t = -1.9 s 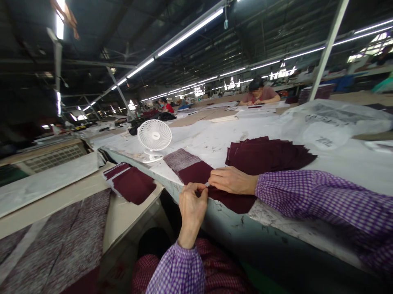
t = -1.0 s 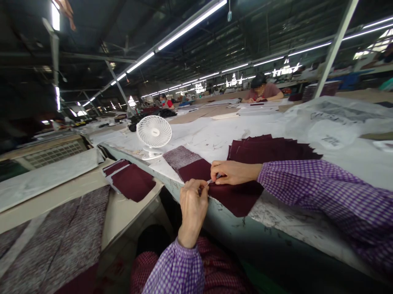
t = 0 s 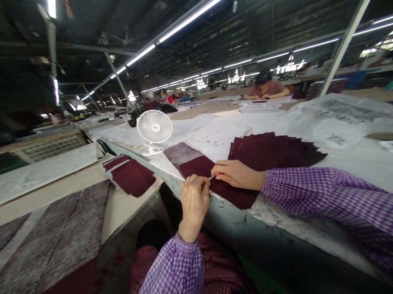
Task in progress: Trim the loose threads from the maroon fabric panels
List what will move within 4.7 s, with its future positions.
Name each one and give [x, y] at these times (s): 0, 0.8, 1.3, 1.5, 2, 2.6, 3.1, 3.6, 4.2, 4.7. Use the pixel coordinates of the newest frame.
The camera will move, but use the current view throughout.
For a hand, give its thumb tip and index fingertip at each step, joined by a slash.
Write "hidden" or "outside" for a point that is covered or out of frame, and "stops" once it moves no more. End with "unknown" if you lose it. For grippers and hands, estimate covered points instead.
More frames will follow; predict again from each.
maroon fabric panel with clipped corners: [235, 191] [232, 191] [212, 190] [193, 202] [153, 240] [156, 241] [163, 241] [165, 236] [179, 250] [174, 236]
left hand: [207, 183]/[210, 183] [203, 179]/[207, 180] [194, 185]/[188, 175] [174, 187]/[178, 183] [132, 214]/[132, 207] [141, 210]/[152, 212] [142, 208]/[149, 210] [152, 211]/[164, 214] [163, 216]/[160, 224] [157, 211]/[161, 220]
right hand: [217, 176]/[214, 178] [215, 180]/[208, 178] [204, 170]/[205, 171] [190, 180]/[189, 181] [142, 208]/[136, 210] [143, 206]/[143, 209] [146, 208]/[152, 210] [153, 201]/[156, 210] [161, 194]/[164, 204] [150, 217]/[159, 210]

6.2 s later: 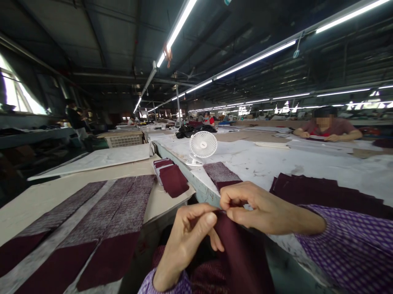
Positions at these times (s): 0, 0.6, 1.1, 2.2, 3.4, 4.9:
maroon fabric panel with clipped corners: [241, 253] [230, 252] [228, 242] [227, 245] [231, 252] [230, 241]
left hand: [216, 211]/[228, 224] [222, 217]/[227, 228] [203, 202]/[206, 193] [214, 217]/[214, 207] [215, 218]/[219, 219] [213, 221]/[211, 228]
right hand: [230, 212]/[233, 218] [229, 222]/[210, 211] [226, 199]/[223, 200] [222, 210]/[214, 200] [223, 213]/[218, 218] [222, 210]/[219, 219]

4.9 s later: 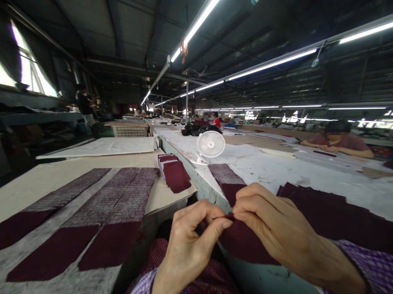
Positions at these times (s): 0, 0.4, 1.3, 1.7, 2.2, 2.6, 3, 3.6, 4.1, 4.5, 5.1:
maroon fabric panel with clipped corners: [246, 243] [245, 236] [241, 240] [235, 241] [233, 245] [229, 242] [230, 245] [231, 249] [234, 252] [225, 227] [232, 225]
left hand: [226, 220]/[224, 227] [225, 215]/[221, 226] [205, 194]/[222, 194] [212, 201]/[216, 211] [226, 209]/[230, 212] [225, 210]/[229, 216] [225, 212]/[229, 216] [224, 213]/[228, 217] [226, 214]/[230, 225] [214, 202]/[217, 202] [217, 206]/[220, 212]
right hand: [240, 210]/[236, 219] [239, 203]/[238, 214] [238, 200]/[236, 204] [239, 197]/[233, 196] [236, 206]/[231, 207] [235, 206]/[231, 210] [235, 209]/[236, 214] [238, 209]/[242, 218] [236, 211]/[241, 222] [236, 205]/[223, 201] [239, 204]/[231, 210]

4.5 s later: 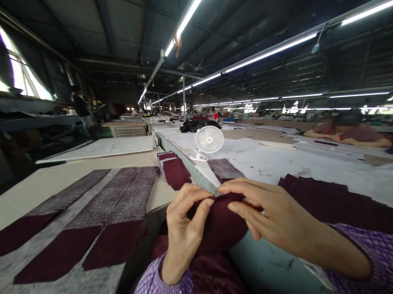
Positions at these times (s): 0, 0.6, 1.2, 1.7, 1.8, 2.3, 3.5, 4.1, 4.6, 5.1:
maroon fabric panel with clipped corners: [222, 224] [230, 221] [231, 216] [231, 216] [230, 212] [228, 210] [234, 219] [241, 232] [227, 209] [229, 184]
left hand: [210, 199]/[214, 199] [214, 203]/[217, 209] [220, 202]/[219, 205] [215, 202]/[220, 205] [215, 204]/[220, 200] [224, 208]/[225, 209] [223, 210]/[228, 217] [218, 201]/[227, 209] [209, 189]/[212, 193] [214, 196]/[229, 184]
right hand: [233, 201]/[220, 197] [236, 200]/[228, 206] [236, 198]/[230, 206] [239, 201]/[231, 208] [238, 201]/[231, 208] [241, 208]/[232, 217] [232, 204]/[227, 210] [236, 203]/[228, 207] [233, 191]/[222, 188] [227, 193]/[218, 182]

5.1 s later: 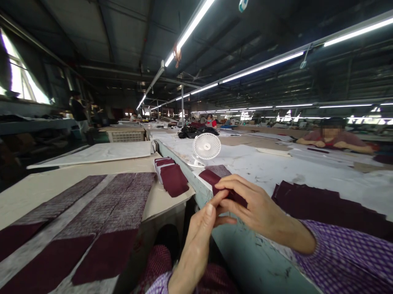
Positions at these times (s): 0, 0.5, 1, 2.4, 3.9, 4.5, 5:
maroon fabric panel with clipped corners: [226, 190] [225, 227] [225, 238] [221, 256] [211, 254] [209, 252] [207, 257]
left hand: [211, 203]/[226, 191] [214, 205]/[208, 192] [204, 202]/[202, 204] [202, 212]/[199, 225] [195, 208]/[192, 222] [194, 207]/[188, 222] [193, 211]/[190, 223]
right hand: [225, 199]/[216, 189] [227, 190]/[218, 192] [232, 184]/[226, 193] [249, 205]/[246, 215] [241, 207]/[247, 221] [232, 200]/[233, 209] [228, 209]/[231, 219]

